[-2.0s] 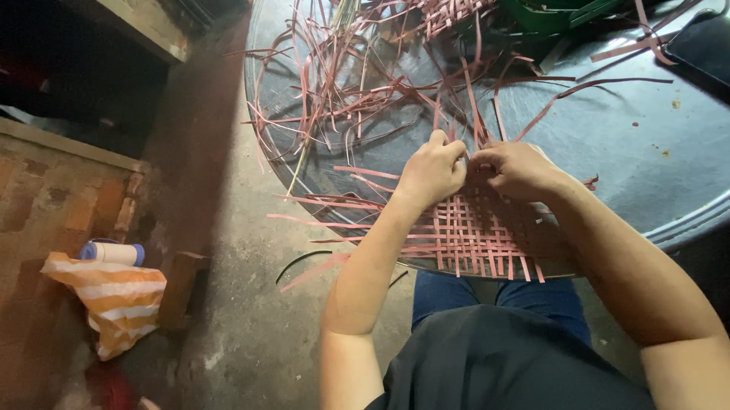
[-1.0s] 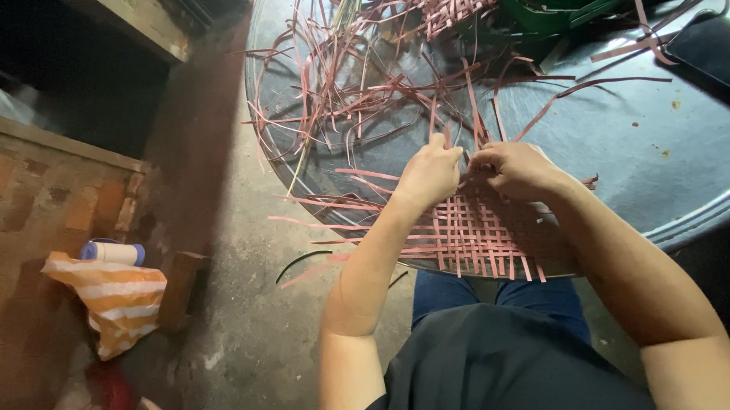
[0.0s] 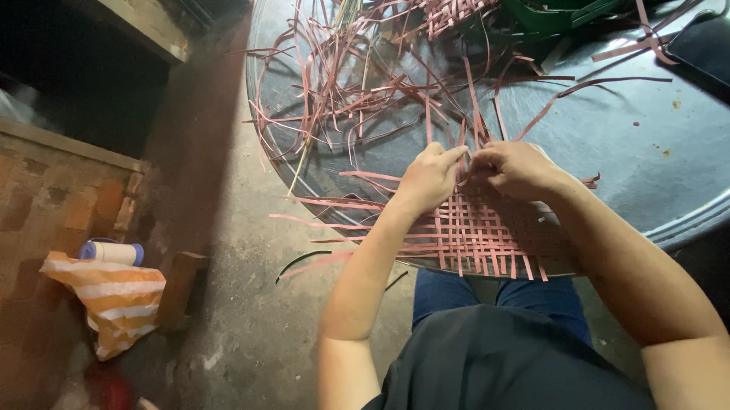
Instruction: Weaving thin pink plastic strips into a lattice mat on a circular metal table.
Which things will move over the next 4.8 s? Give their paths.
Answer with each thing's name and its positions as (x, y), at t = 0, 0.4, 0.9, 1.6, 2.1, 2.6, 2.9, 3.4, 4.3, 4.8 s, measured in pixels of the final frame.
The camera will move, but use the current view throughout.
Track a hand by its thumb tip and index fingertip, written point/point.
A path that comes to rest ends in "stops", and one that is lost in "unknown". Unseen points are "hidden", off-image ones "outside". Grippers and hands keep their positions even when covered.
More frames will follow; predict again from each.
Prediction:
left hand: (450, 165)/(464, 150) (451, 166)/(460, 156) (454, 185)/(455, 180) (450, 168)/(455, 163) (460, 152)/(452, 145) (458, 166)/(454, 164) (450, 181)/(454, 167) (451, 187)/(452, 179) (449, 185)/(454, 173) (452, 184)/(451, 173)
right hand: (485, 179)/(470, 170) (487, 179)/(468, 171) (479, 178)/(467, 174) (469, 173)/(469, 173) (463, 179)/(466, 175) (469, 171)/(470, 171) (470, 172)/(471, 171) (472, 171)/(472, 171) (470, 169)/(470, 170) (465, 171)/(464, 169)

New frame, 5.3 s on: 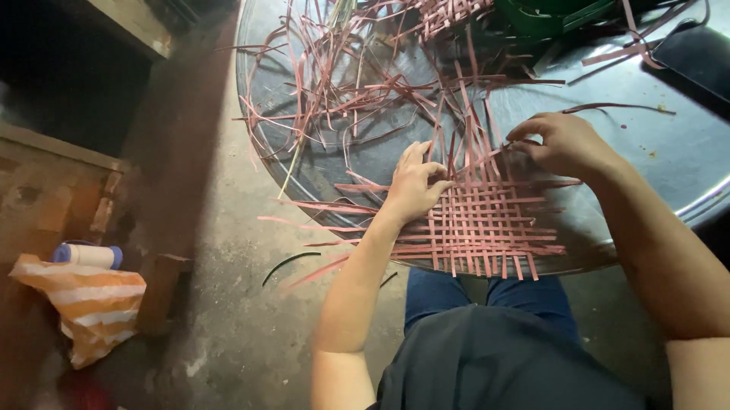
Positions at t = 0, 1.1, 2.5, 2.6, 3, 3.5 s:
woven pink lattice mat: (473, 221) (472, 224) (458, 225) stops
long pink plastic strip: (565, 112) (528, 156) stops
left hand: (449, 183)/(446, 181) (450, 186)/(444, 183) (433, 158)/(428, 157) (433, 158)/(428, 156) (423, 164)/(425, 158) (424, 172)/(419, 171)
right hand: (515, 145)/(510, 142) (541, 149)/(534, 152) (459, 191)/(441, 173) (453, 188)/(437, 172) (445, 176)/(442, 174) (442, 171)/(443, 171)

